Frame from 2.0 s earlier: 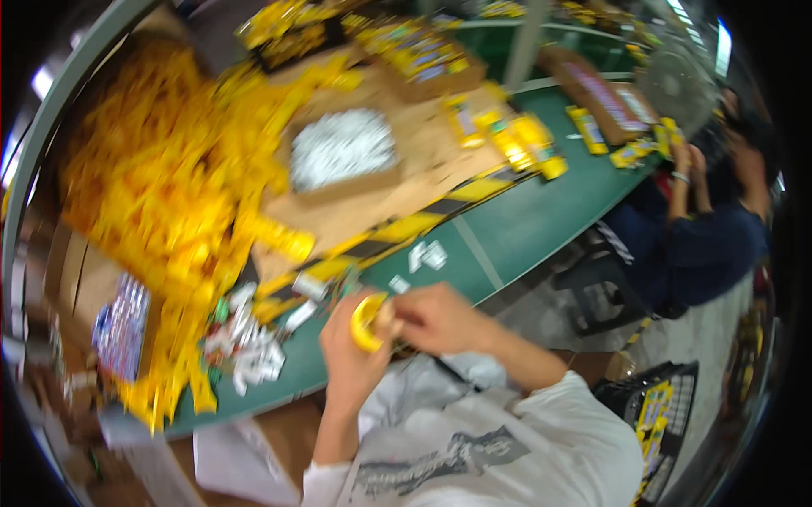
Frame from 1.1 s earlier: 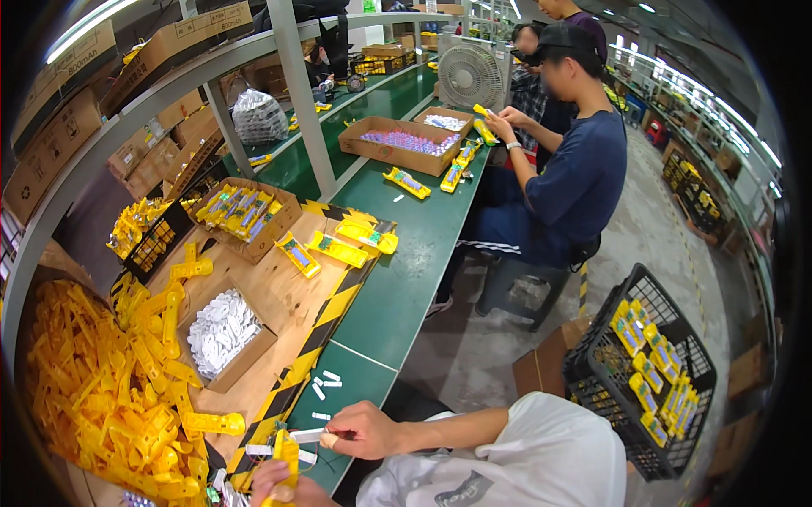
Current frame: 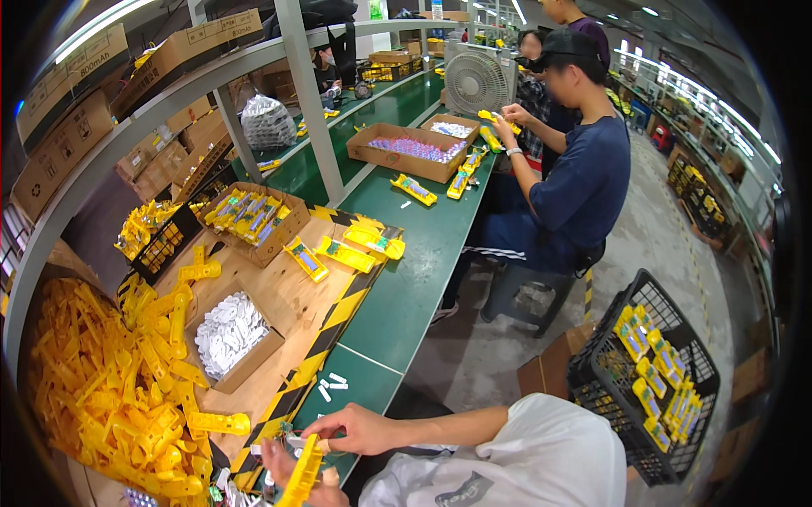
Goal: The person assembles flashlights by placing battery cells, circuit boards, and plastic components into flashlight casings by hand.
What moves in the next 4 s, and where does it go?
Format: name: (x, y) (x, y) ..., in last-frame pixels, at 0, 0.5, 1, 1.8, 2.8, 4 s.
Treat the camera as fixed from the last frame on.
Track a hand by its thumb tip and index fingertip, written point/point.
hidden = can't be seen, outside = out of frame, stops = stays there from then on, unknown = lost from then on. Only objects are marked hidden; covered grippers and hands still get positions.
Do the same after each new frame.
yellow flashlight casing: (302, 473) (304, 481) (298, 480) (231, 444) (283, 454) (301, 461)
green circuit board with wired LED strip: hidden hidden hidden (343, 439) (295, 445) (298, 448)
left hand: (309, 464)/(286, 454) (313, 463)/(300, 455) (310, 456)/(293, 455) (260, 441)/(234, 436) (301, 458)/(297, 454) (280, 472)/(275, 444)
right hand: (322, 447)/(306, 436) (323, 456)/(307, 445) (326, 445)/(318, 437) (339, 440)/(325, 430) (301, 441)/(303, 442) (305, 444)/(300, 439)

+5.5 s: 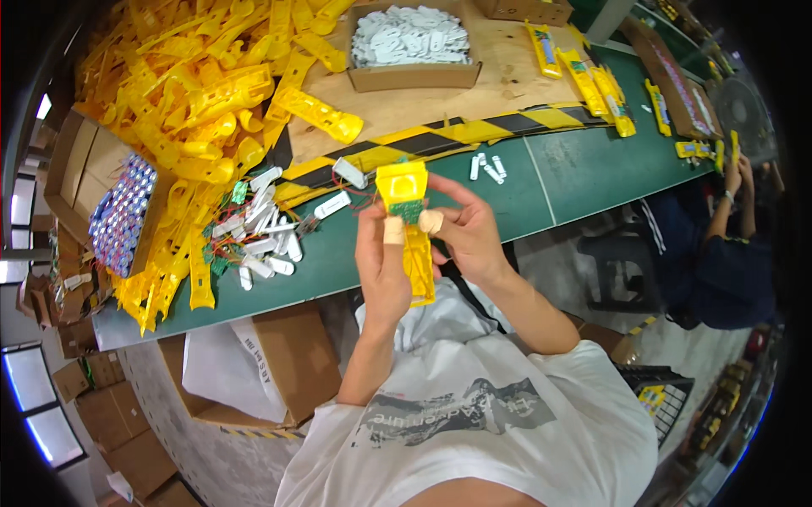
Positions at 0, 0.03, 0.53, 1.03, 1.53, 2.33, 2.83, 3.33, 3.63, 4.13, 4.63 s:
yellow flashlight casing: (410, 231) (413, 232) (383, 257) (360, 257) (353, 270) (382, 257) (444, 202) (348, 218) (352, 247) (369, 261) (394, 250)
green circuit board with wired LED strip: (406, 212) (409, 214) (378, 238) (352, 239) (341, 255) (373, 242) (443, 182) (339, 200) (342, 232) (358, 241) (385, 229)
cardboard box of white plastic parts: (411, 41) (411, 41) (411, 41) (411, 41) (411, 41) (411, 41) (420, 51) (440, 130) (444, 145) stops
small white strip: hidden hidden (456, 194) (464, 200) (471, 206) hidden hidden hidden hidden hidden hidden
bunch of small white strips: (487, 167) (487, 167) (487, 167) (487, 167) (493, 161) (525, 168) (544, 174) stops
left hand: (395, 217)/(404, 206) (395, 220)/(404, 208) (364, 247)/(375, 228) (339, 251)/(321, 214) (346, 254)/(334, 231) (381, 244)/(366, 222) (456, 194)/(446, 169) (352, 200)/(336, 185) (352, 232)/(332, 211) (367, 250)/(344, 213) (398, 231)/(392, 208)
right hand: (426, 217)/(420, 181) (428, 218)/(419, 184) (455, 220)/(457, 193) (466, 220)/(464, 195) (478, 163)/(488, 137) (516, 151)/(520, 135) (461, 97)/(468, 89) (501, 199)/(510, 186) (503, 209)/(510, 197) (487, 159)/(487, 132) (487, 169)/(491, 154)

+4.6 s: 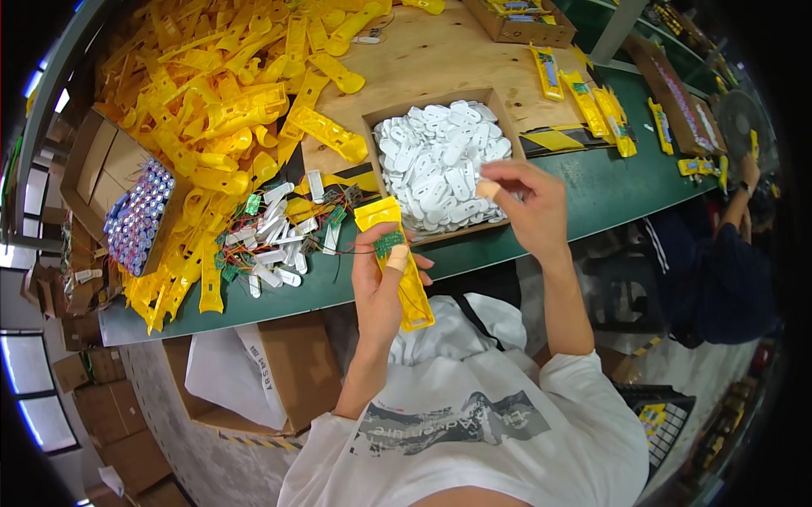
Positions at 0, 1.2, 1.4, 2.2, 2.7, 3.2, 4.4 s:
yellow flashlight casing: (396, 264) (413, 299) (428, 264) (427, 249) (422, 248) (435, 242) (459, 236)
green circuit board with wired LED strip: (388, 243) (422, 237) (427, 236) (426, 241) (423, 241) (434, 245) hidden
small white plastic part: (487, 183) (438, 268) (467, 234) (446, 236) (441, 238) (453, 237) (476, 237)
left hand: (400, 246)/(395, 224) (424, 259)/(421, 254) (430, 242)/(427, 217) (426, 244)/(425, 234) (425, 241)/(425, 234) (438, 248)/(438, 237) (465, 246)/(465, 233)
right hand: (486, 189)/(490, 175) (444, 274)/(439, 251) (470, 245)/(468, 220) (447, 251)/(444, 229) (444, 259)/(438, 227) (456, 259)/(449, 228) (478, 259)/(479, 232)

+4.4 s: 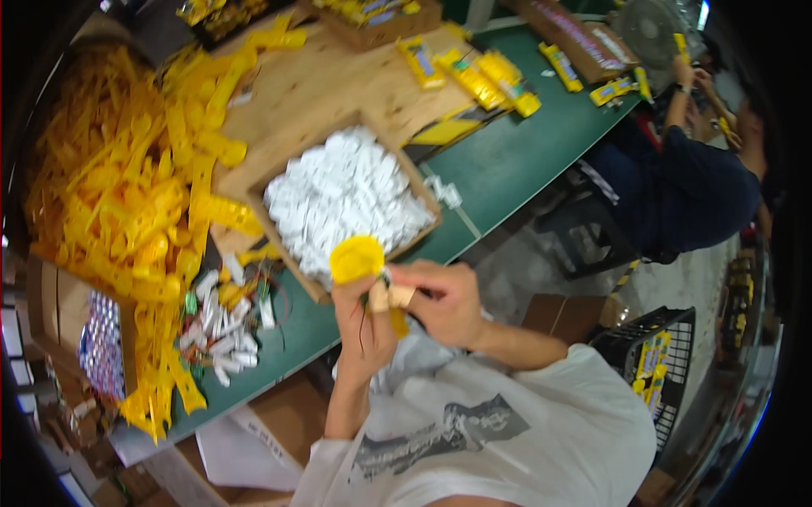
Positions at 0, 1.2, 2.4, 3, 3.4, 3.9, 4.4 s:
yellow flashlight casing: (369, 279) (421, 102) (426, 108) stops
yellow flashlight casing: (218, 146) (218, 146) (218, 146) (218, 146) (218, 146) (221, 144) (238, 293)
yellow flashlight casing with battery: (420, 62) (420, 62) hidden outside outside hidden hidden
left hand: (378, 287)/(372, 276) (432, 333)/(430, 297) (369, 365)/(358, 356) (365, 353)/(354, 341) (360, 336)/(355, 333) (358, 334)/(349, 327) (270, 352)/(327, 308)
right hand: (397, 293)/(387, 268) (427, 119)/(432, 90) outside outside outside (234, 148)/(250, 132) (301, 232)/(265, 221)

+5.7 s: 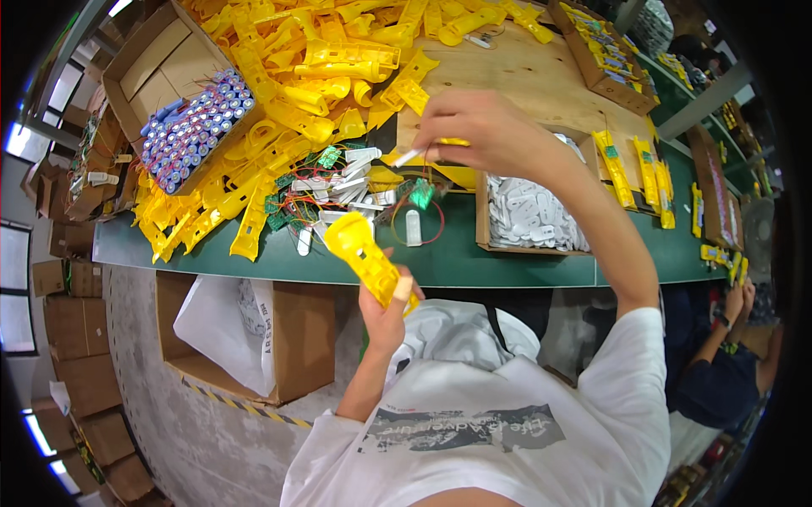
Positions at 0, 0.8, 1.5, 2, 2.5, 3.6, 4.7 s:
yellow flashlight casing: (372, 262) (403, 198) (449, 235) (365, 296) (442, 234) (479, 254) (488, 257)
green circuit board with wired LED strip: (421, 194) (513, 294) (516, 288) (515, 312) (514, 337) (495, 269) (487, 251)
left hand: (406, 278)/(387, 249) (441, 191)/(437, 178) (493, 234)/(484, 218) (549, 191)/(542, 191) (454, 241)/(435, 220) (492, 270)/(491, 259) (452, 249)/(451, 213)
right hand: (436, 168)/(428, 153) (496, 223)/(494, 206) (511, 241)/(504, 215) (479, 265)/(472, 243) (507, 325)/(508, 253) (511, 274)/(509, 258) (510, 251)/(505, 235)

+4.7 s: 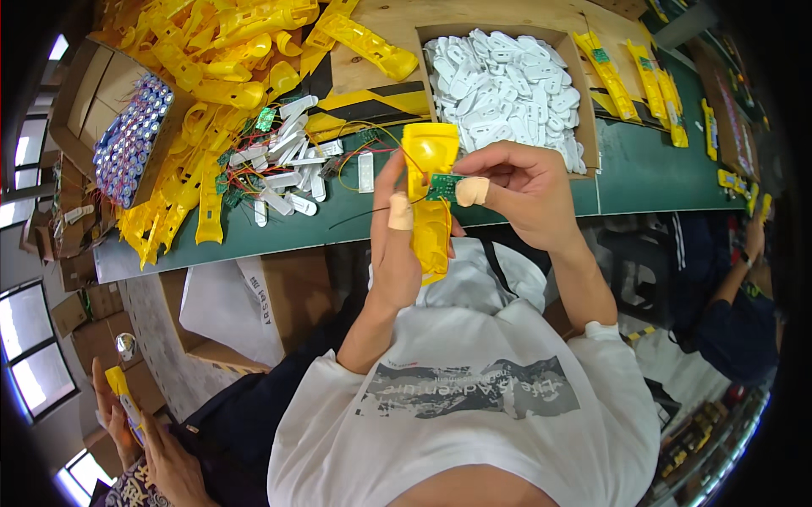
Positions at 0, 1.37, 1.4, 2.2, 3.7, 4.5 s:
yellow flashlight casing: (430, 200) (417, 189) (405, 191) (434, 212) (447, 215) (428, 225)
green circuit board with wired LED strip: (444, 188) (457, 184) (456, 185) (437, 195) (447, 201) (424, 203)
left hand: (391, 194)/(395, 149) (459, 223)/(423, 179) (453, 221)/(412, 175) (405, 197)/(422, 176) (429, 208)/(433, 190) (427, 206)/(426, 180)
right hand: (467, 185)/(459, 166) (467, 207)/(461, 173) (473, 201)/(466, 172) (458, 194)/(455, 181) (466, 207)/(468, 179) (540, 133)/(546, 123)

